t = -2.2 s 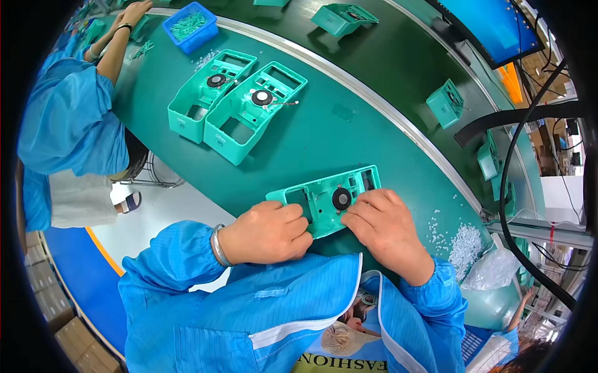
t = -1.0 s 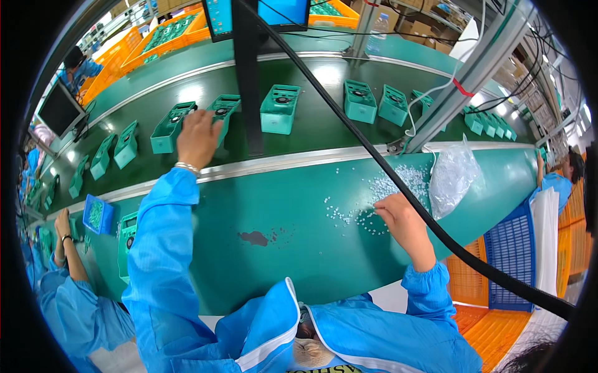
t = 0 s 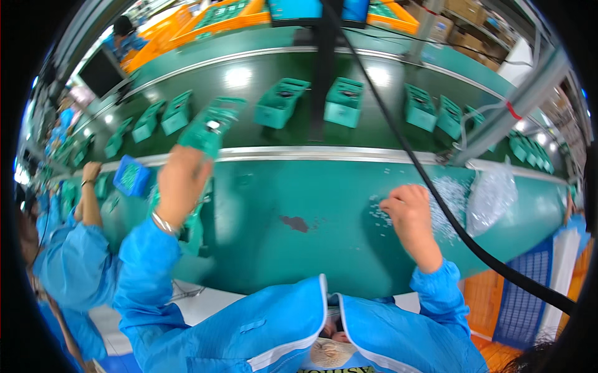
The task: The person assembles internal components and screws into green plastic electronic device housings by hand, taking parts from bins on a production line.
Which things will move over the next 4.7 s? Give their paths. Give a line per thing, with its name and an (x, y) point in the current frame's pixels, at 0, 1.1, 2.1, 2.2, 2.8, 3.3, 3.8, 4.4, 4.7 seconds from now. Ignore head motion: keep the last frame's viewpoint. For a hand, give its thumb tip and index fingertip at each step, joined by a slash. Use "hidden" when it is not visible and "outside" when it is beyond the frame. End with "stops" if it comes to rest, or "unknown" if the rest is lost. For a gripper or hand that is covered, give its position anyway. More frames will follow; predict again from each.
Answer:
green plastic housing with speaker: (210, 131) (259, 259) (266, 241) (265, 241) (263, 242) (262, 244) (253, 245) (255, 245) (252, 234)
left hand: (210, 163)/(199, 163) (273, 298)/(269, 296) (264, 288)/(260, 285) (264, 287)/(260, 286) (263, 288)/(259, 286) (262, 284)/(258, 280) (264, 287)/(260, 281) (265, 284)/(258, 281) (263, 272)/(257, 269)
right hand: (386, 208)/(386, 206) (270, 230)/(270, 229) (379, 204)/(383, 201) (379, 205)/(382, 203) (381, 207)/(380, 206) (310, 241)/(309, 237) (291, 257)/(288, 253) (289, 250)/(289, 249) (285, 246)/(280, 240)

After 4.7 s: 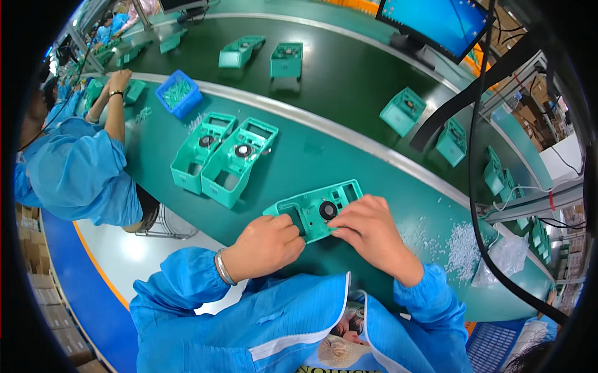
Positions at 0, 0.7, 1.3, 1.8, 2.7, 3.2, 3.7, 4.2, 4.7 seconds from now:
green plastic housing with speaker: (314, 212) (368, 93) stops
green plastic housing with speaker: (286, 61) (292, 49) (275, 71) (327, 234) (319, 245) (307, 246) (300, 243) (321, 254) (327, 219)
left hand: (295, 251)/(293, 247) (308, 59)/(297, 53) (264, 86)/(245, 93) (288, 277)/(294, 270) (303, 285)/(303, 282) (308, 289)/(311, 282) (309, 286)/(314, 277) (324, 276)/(319, 271) (295, 252)/(287, 257)
right hand: (335, 234)/(333, 227) (424, 275)/(429, 269) (417, 217)/(419, 217) (418, 219)/(421, 215) (353, 223)/(354, 219) (347, 220)/(350, 218) (345, 222)/(344, 215) (354, 229)/(352, 219) (442, 233)/(446, 228)

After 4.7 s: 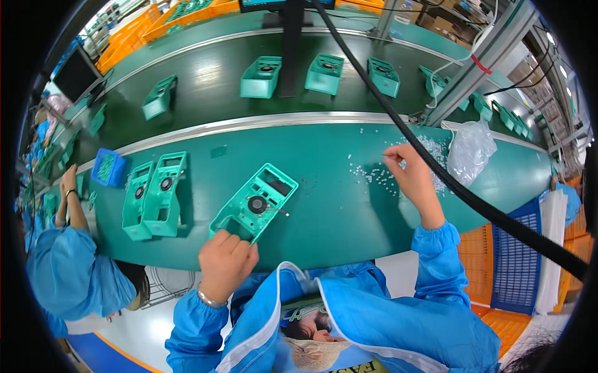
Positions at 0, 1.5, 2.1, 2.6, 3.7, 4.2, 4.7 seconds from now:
green plastic housing with speaker: (254, 205) (249, 204) (237, 208) (237, 210) (230, 79) (242, 80) (242, 80)
green plastic housing with speaker: (160, 96) (160, 96) (160, 96) (160, 96) (160, 96) (181, 85) (176, 115)
left hand: (250, 248)/(242, 256) (250, 252)/(239, 253) (255, 248)/(234, 252) (257, 248)/(235, 253) (239, 94)/(229, 102) (186, 98)/(177, 100) (171, 155)/(164, 152)
right hand: (386, 161)/(387, 155) (360, 160)/(358, 157) (274, 225)/(272, 220) (274, 224)/(271, 220) (351, 241)/(349, 231) (368, 175)/(370, 173) (354, 165)/(358, 163)

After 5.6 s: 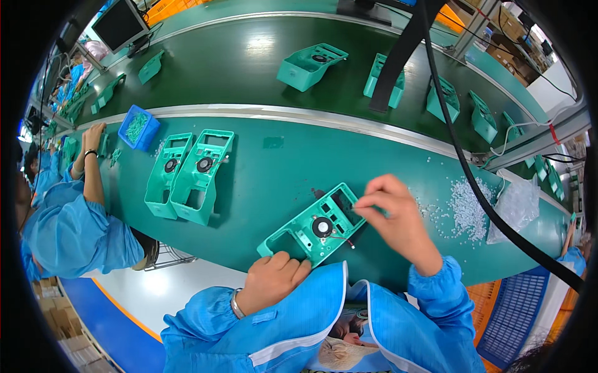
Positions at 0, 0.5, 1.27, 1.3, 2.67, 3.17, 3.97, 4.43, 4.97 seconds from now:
green plastic housing with speaker: (313, 230) (309, 235) (315, 228) (315, 228) (305, 220) (301, 221) (297, 217) (274, 69) (298, 67)
left hand: (299, 276)/(304, 264) (306, 271)/(303, 270) (296, 274)/(305, 263) (296, 274)/(305, 263) (285, 257)/(283, 254) (285, 258)/(281, 255) (291, 248)/(281, 249) (271, 94)/(261, 95) (216, 144)/(205, 128)
right hand: (361, 208)/(364, 203) (329, 205)/(330, 203) (415, 187)/(419, 182) (414, 187)/(418, 183) (344, 233)/(343, 228) (328, 240)/(326, 237) (322, 229)/(320, 223) (400, 277)/(399, 265) (434, 214)/(437, 212)

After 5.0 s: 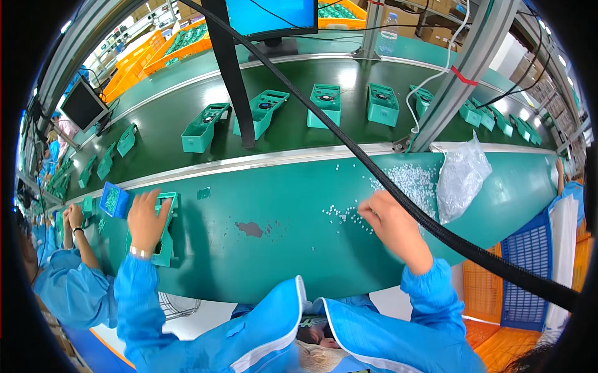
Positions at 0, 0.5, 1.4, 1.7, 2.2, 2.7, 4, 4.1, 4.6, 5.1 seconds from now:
green plastic housing with speaker: (163, 228) (162, 232) (246, 248) (254, 254) (261, 259) (253, 253) (262, 254) (262, 254) (261, 254) (257, 254)
left hand: (167, 203)/(157, 192) (173, 252)/(165, 249) (249, 286)/(244, 278) (256, 294)/(257, 283) (263, 292)/(266, 283) (259, 289)/(260, 286) (253, 293)/(257, 286) stops
right hand: (363, 216)/(365, 212) (340, 203)/(342, 203) (345, 208)/(346, 205) (311, 219)/(309, 216) (272, 235)/(271, 233) (266, 251)/(261, 236) (349, 202)/(348, 199) stops

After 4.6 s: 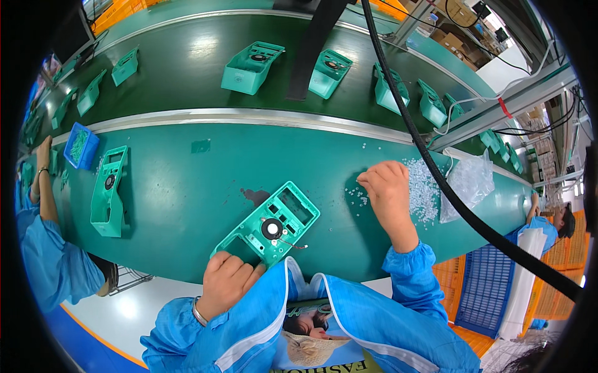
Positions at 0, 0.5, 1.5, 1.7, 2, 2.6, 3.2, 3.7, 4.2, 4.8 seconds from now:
green plastic housing with speaker: (266, 229) (262, 231) (254, 224) (253, 224) (250, 225) (246, 226) (243, 227) (205, 159) (232, 64) (240, 69)
left hand: (252, 274)/(259, 266) (253, 275)/(257, 265) (247, 268)/(247, 261) (247, 267)/(246, 260) (243, 266)/(246, 259) (246, 268)/(249, 259) (245, 266)/(247, 258) (210, 200)/(205, 200) (246, 81)/(236, 72) (127, 216)/(119, 223)
right hand: (362, 182)/(362, 181) (364, 183)/(365, 180) (365, 181)/(366, 178) (363, 181)/(363, 179) (365, 180)/(366, 177) (283, 241)/(279, 237) (278, 240)/(277, 234) (305, 231)/(303, 220) (337, 245)/(336, 239) (368, 218)/(370, 213)

